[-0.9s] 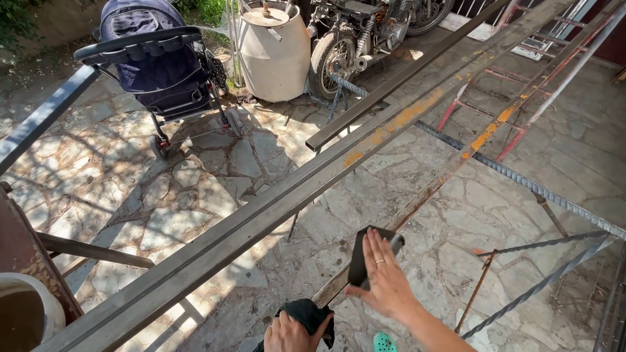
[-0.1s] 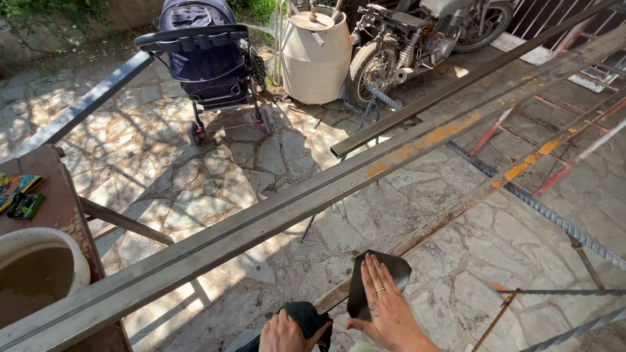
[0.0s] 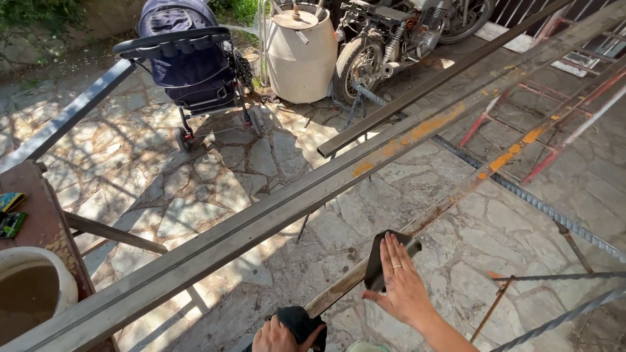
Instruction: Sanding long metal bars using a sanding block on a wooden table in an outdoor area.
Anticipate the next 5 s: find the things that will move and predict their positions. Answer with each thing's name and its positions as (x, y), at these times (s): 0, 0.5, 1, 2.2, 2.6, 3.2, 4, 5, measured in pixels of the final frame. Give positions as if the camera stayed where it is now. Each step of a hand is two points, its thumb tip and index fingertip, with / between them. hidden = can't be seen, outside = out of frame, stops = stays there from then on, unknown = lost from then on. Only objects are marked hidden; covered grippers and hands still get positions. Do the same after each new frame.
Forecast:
black sandpaper sheet: (388, 256) (397, 242) (390, 241) (429, 215) (426, 216) (397, 246) (396, 238) (409, 223)
left hand: (324, 330)/(285, 334) (318, 330)/(280, 343) (320, 325)/(284, 338) (374, 281)/(340, 289) (376, 283)/(343, 295) (368, 285)/(341, 292) (369, 288)/(342, 293) (374, 291)/(346, 295)
right hand: (359, 295)/(381, 241) (365, 280)/(383, 226) (365, 281)/(371, 228) (404, 249)/(412, 202) (404, 257)/(410, 206) (381, 297)/(376, 235) (361, 265)/(383, 217) (380, 237)/(412, 207)

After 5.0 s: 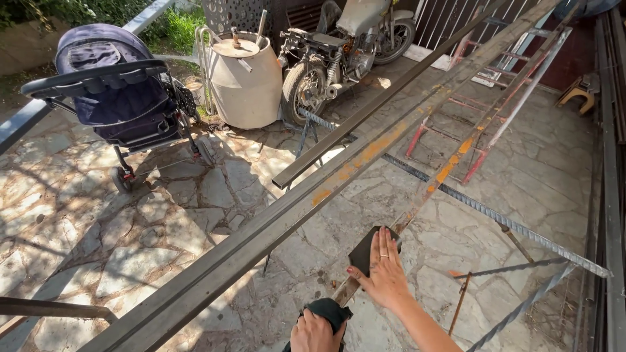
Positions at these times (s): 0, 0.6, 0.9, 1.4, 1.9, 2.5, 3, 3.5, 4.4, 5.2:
black sandpaper sheet: (375, 248) (380, 244) (390, 228) (371, 254) (369, 259) (371, 271) (374, 255) (396, 238) (375, 253) (358, 272)
left hand: (349, 325)/(321, 337) (349, 322)/(322, 334) (348, 320)/(319, 332) (348, 321)/(320, 333) (344, 314)/(313, 327) (346, 316)/(314, 331) (348, 313)/(314, 331) (345, 312)/(312, 328) (344, 314)/(313, 333) (341, 327)/(318, 341)
right hand: (348, 268)/(375, 232) (348, 253)/(374, 221) (360, 233)/(389, 208) (347, 276)/(372, 236) (344, 297)/(355, 242) (354, 325)/(357, 261) (362, 303)/(352, 244) (376, 279)/(384, 225) (350, 286)/(369, 237) (329, 307)/(353, 255)

